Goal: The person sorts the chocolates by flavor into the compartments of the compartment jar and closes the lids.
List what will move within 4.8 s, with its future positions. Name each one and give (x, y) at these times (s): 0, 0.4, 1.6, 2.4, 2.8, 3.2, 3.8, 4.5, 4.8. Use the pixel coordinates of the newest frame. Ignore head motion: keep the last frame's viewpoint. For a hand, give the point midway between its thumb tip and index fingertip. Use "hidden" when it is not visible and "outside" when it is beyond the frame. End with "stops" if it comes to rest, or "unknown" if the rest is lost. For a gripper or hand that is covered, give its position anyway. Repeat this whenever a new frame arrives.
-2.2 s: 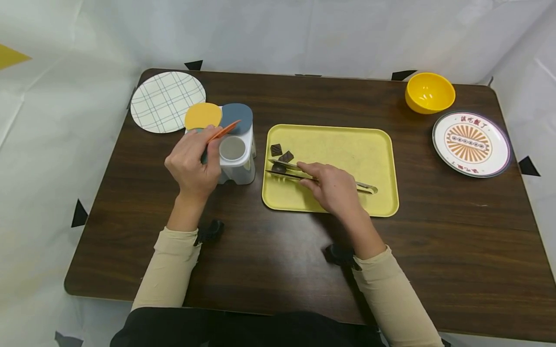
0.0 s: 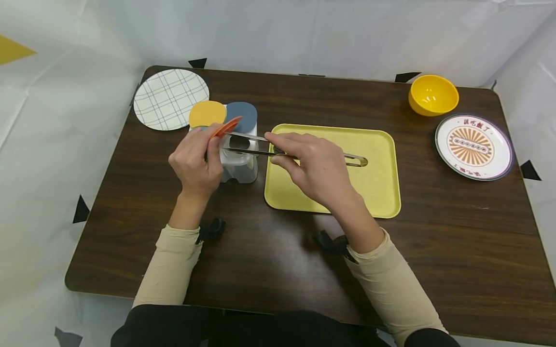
metal tongs: (295, 150) (296, 151) (328, 154) (327, 170) (328, 169) (331, 167) (325, 157) (295, 159) (293, 158)
square dark chocolate: (289, 158) (289, 158) (289, 158) (289, 158) (291, 155) (292, 150) (277, 134) (243, 139) (241, 139)
right hand: (272, 149) (272, 149) (305, 147) (308, 161) (308, 161) (311, 158) (305, 149) (276, 151) (273, 151)

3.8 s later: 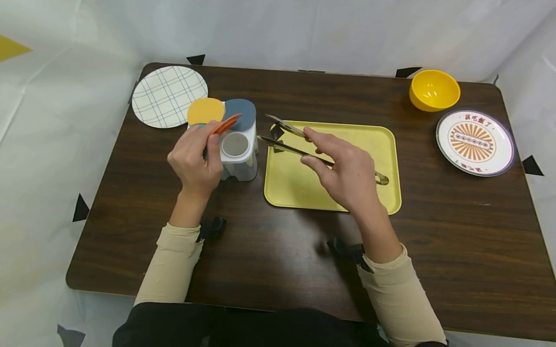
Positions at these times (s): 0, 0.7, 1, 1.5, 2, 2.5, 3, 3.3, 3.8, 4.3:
metal tongs: (325, 154) (295, 156) (292, 155) (289, 157) (282, 158) (283, 159) (303, 157) (317, 157) stops
square dark chocolate: (276, 131) (241, 137) (239, 137) (237, 138) hidden hidden hidden hidden hidden hidden
right hand: (305, 147) (275, 149) (272, 149) (270, 151) (267, 154) (268, 156) (287, 152) (300, 149) stops

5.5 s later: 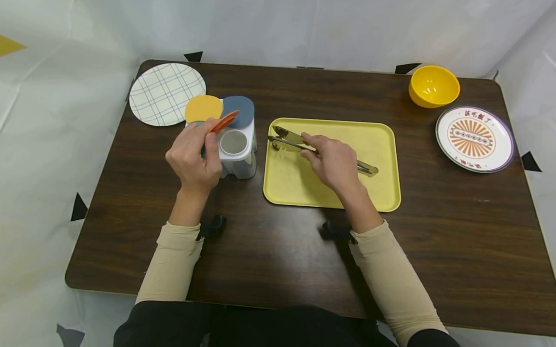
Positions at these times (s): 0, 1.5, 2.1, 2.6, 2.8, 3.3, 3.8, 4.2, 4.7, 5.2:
metal tongs: (323, 152) (328, 144) (310, 147) (299, 148) (299, 149) (298, 149) (299, 150) (301, 150) (317, 153) (357, 155)
square dark chocolate: (281, 135) (274, 126) (247, 128) (236, 134) (235, 135) (235, 135) hidden hidden hidden hidden
right hand: (302, 146) (305, 135) (287, 141) (276, 145) (275, 145) (275, 145) (276, 145) (280, 146) (297, 146) (338, 140)

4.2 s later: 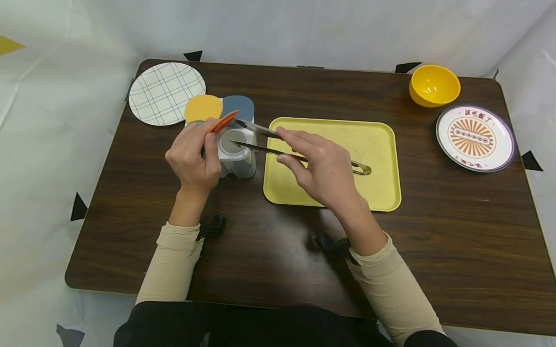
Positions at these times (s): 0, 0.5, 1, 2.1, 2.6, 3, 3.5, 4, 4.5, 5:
metal tongs: (301, 150) (318, 153) (357, 155) (419, 172) (429, 180) (429, 182) stops
right hand: (280, 146) (298, 146) (338, 140) (409, 151) (424, 159) (423, 161) (422, 161) (421, 162) (431, 160) (394, 143)

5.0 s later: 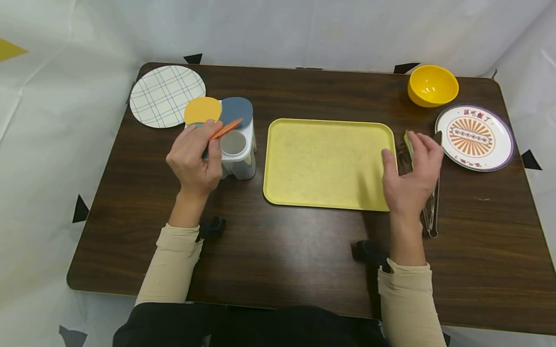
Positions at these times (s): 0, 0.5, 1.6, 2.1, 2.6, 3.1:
orange jar lid: (227, 129) (232, 140) stops
left hand: (223, 133) (232, 142) stops
right hand: (393, 143) (287, 164) (238, 155) stops

